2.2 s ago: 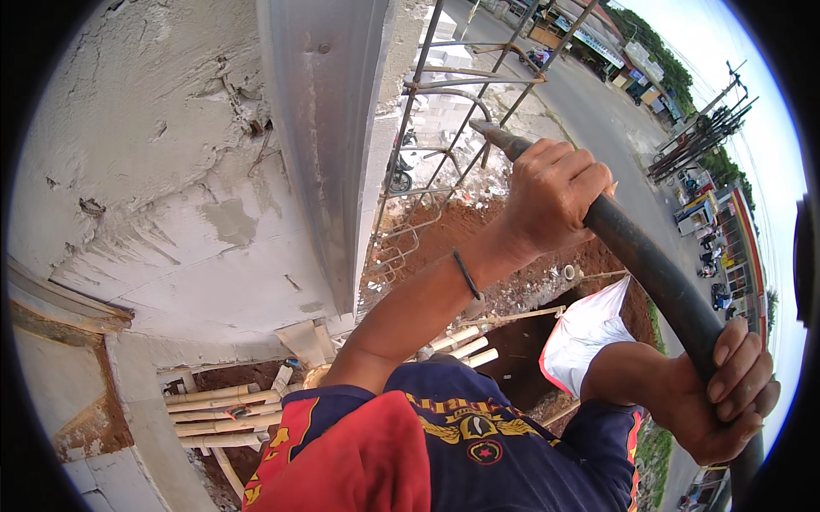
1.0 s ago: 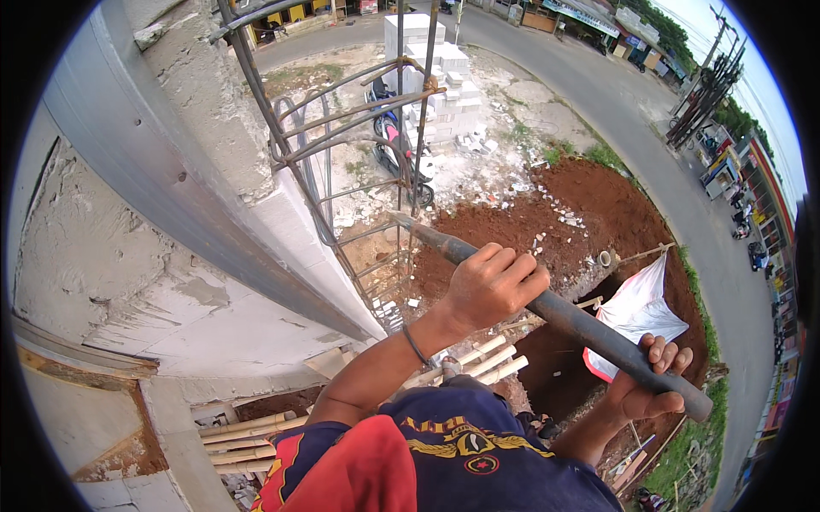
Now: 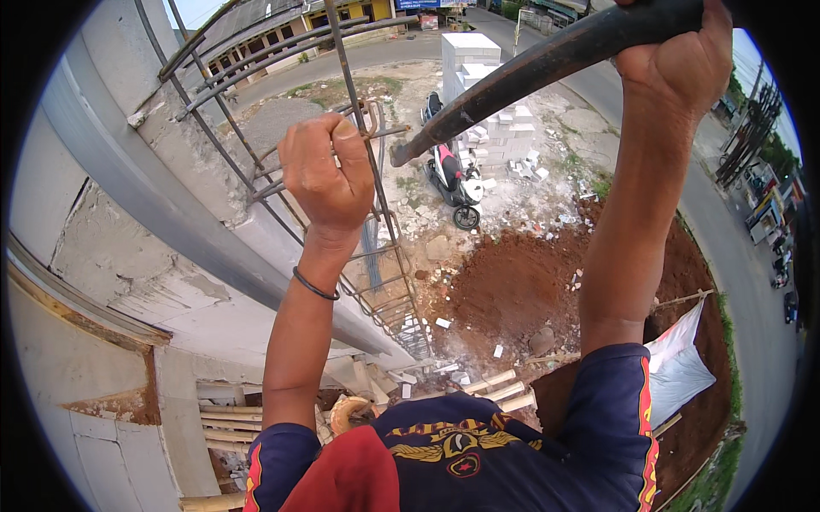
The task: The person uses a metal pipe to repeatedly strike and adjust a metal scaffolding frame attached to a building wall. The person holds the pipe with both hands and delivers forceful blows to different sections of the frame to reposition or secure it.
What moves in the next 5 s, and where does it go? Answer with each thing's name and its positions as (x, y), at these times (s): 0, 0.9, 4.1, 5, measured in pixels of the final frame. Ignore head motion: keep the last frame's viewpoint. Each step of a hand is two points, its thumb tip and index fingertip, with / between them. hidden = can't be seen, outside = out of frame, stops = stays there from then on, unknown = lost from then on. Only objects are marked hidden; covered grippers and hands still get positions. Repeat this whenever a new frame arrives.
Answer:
dark metal pipe with a notched bending head: (564, 54) (421, 18) (455, 55) (507, 59)
left hand: (363, 120)/(353, 121) (312, 108)/(297, 136) (333, 158)/(322, 168) (343, 153)/(326, 165)

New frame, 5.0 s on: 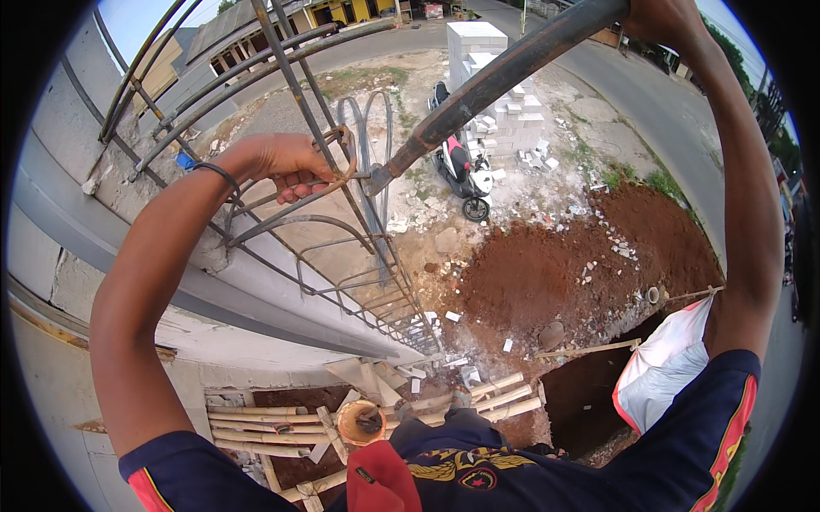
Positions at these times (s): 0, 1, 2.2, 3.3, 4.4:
dark metal pipe with a notched bending head: (519, 61) (530, 122) (536, 132) (478, 84) (479, 170)
left hand: (331, 177)/(314, 190) (328, 182)/(314, 197) (266, 202)/(272, 160) (235, 191)/(259, 194) (231, 191)/(252, 193)
right hand: (626, 4)/outside (604, 95)/(607, 89) (637, 95)/(642, 88) (557, 20)/(552, 11) (542, 116)/(554, 117)

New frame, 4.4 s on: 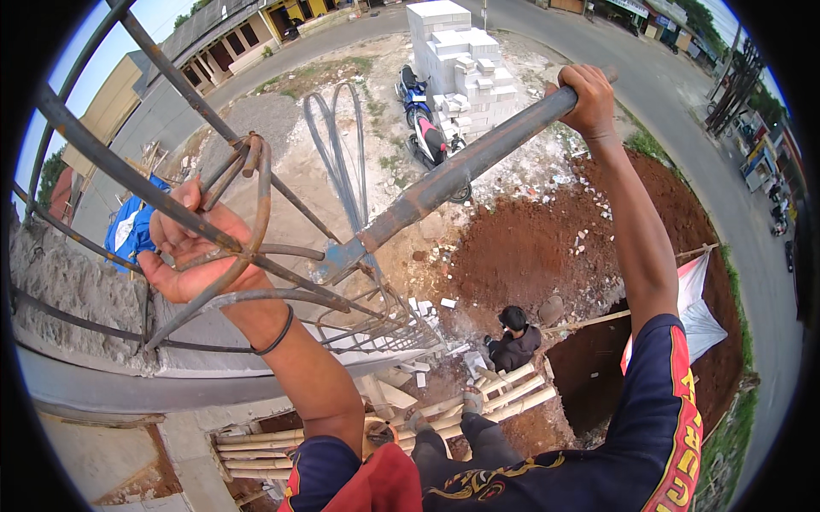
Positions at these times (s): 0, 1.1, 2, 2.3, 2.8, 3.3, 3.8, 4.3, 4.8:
dark metal pipe with a notched bending head: (474, 159) (501, 174) (565, 322) (571, 312) (520, 342) (525, 329) (524, 331) (489, 368) (451, 388)
left hand: (144, 255)/(171, 251) (142, 272)/(183, 242) (251, 186)/(333, 178) (271, 172)/(339, 174) (326, 214)/(352, 195) (322, 209)/(358, 203) (303, 231)/(343, 213) (317, 343)/(297, 322) (277, 354)/(280, 341)
right hand: (550, 84)/(566, 85) (584, 114)/(596, 118) (643, 333)/(647, 342) (620, 354)/(626, 360) (574, 374)/(583, 380) (558, 388)/(567, 392) (546, 389)/(555, 388) (525, 403)/(531, 400) (505, 421)/(513, 415)

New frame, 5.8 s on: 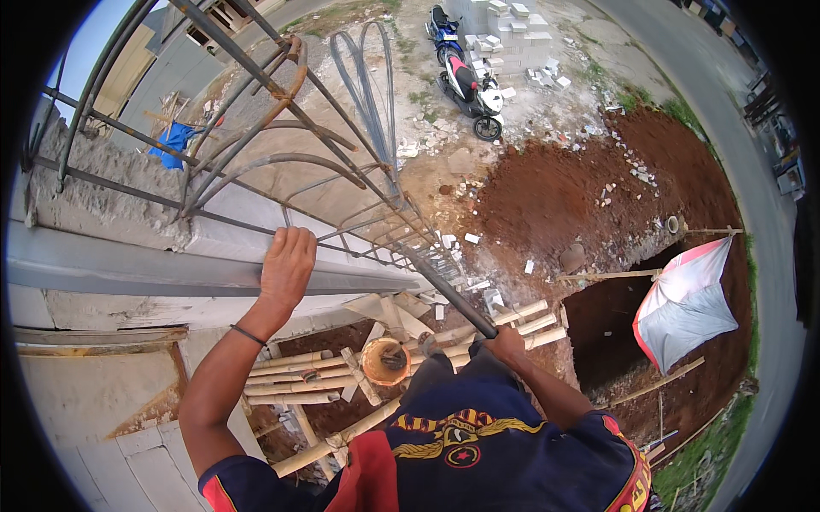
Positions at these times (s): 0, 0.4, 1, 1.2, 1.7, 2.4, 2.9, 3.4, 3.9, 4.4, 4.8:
dark metal pipe with a notched bending head: (451, 294) (423, 276) (416, 266) (417, 280) (422, 272) (492, 302) (467, 269) (481, 250) (397, 264) (450, 243) (488, 190)
left hand: (301, 252)/(304, 238) (303, 255)/(305, 243) (305, 255)/(306, 244) (306, 256)/(306, 245) (309, 253)/(309, 238) (317, 245)/(315, 226) (366, 274)/(354, 247) (417, 346)/(414, 324) (411, 295)/(410, 266) (307, 192)/(316, 177) (308, 158)/(323, 147)
right hand: (485, 340)/(494, 333) (448, 306)/(458, 302) (447, 309)/(456, 300) (450, 318)/(457, 308) (465, 325)/(471, 313) (522, 358)/(531, 349) (487, 336)/(497, 331) (489, 328)/(500, 325) (435, 318)/(447, 305) (469, 310)/(482, 302) (527, 231)/(538, 213)

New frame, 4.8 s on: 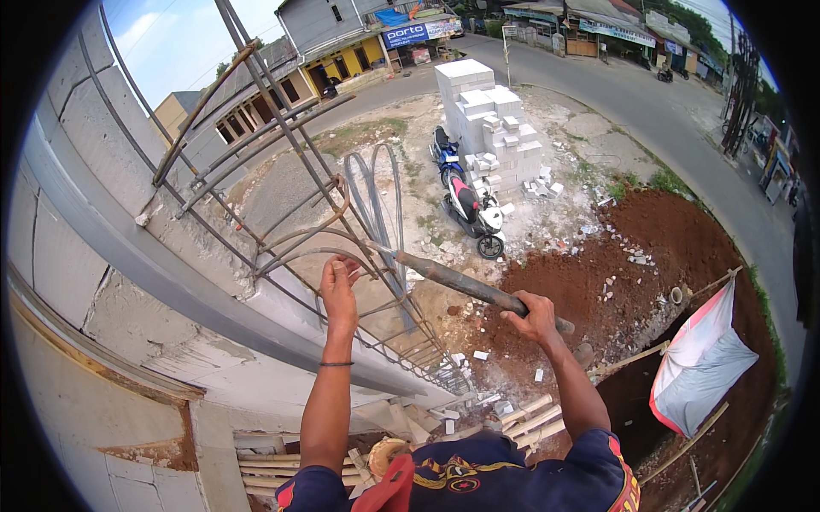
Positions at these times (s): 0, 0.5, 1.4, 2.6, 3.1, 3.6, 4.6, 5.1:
dark metal pipe with a notched bending head: (471, 287) (468, 225) (474, 132) (445, 106) (493, 179) (487, 196) (454, 122) (421, 138)
left hand: (337, 260)/(347, 254) (328, 262)/(339, 253) (374, 243)/(384, 235) (376, 234)/(387, 230) (364, 261)/(371, 254) (349, 258)/(361, 239) (356, 263)/(358, 243) (371, 267)/(395, 280)
right hand: (505, 315)/(514, 300) (514, 232)/(520, 208) (509, 105)/(508, 86) (473, 56)/(471, 48) (554, 172)/(554, 156) (556, 198)/(562, 186) (499, 85)/(494, 76) (482, 76)/(488, 67)

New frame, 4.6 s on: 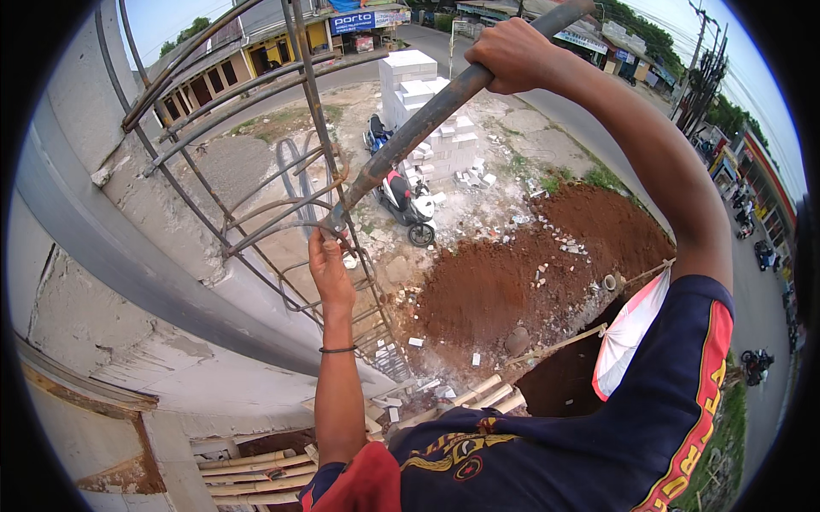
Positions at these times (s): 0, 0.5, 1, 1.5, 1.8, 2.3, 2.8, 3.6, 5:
dark metal pipe with a notched bending head: (445, 102) (412, 114) (396, 94) (415, 120) (421, 110) (416, 111) (477, 145) (428, 147) (438, 180)
left hand: (329, 241)/(325, 221) (338, 247)/(362, 261) (339, 241)/(361, 261) (332, 247)/(360, 253) (339, 243)/(364, 256) (339, 247)/(366, 257) (348, 261)/(363, 254) (321, 204)/(278, 175) (326, 222)/(271, 201)
right hand: (495, 74)/(492, 66) (483, 64)/(490, 56) (473, 27)/(478, 22) (490, 64)/(495, 58) (490, 62)/(495, 55) (488, 48)/(494, 41) (526, 138)/(523, 131) (505, 199)/(515, 173) (461, 214)/(473, 191)

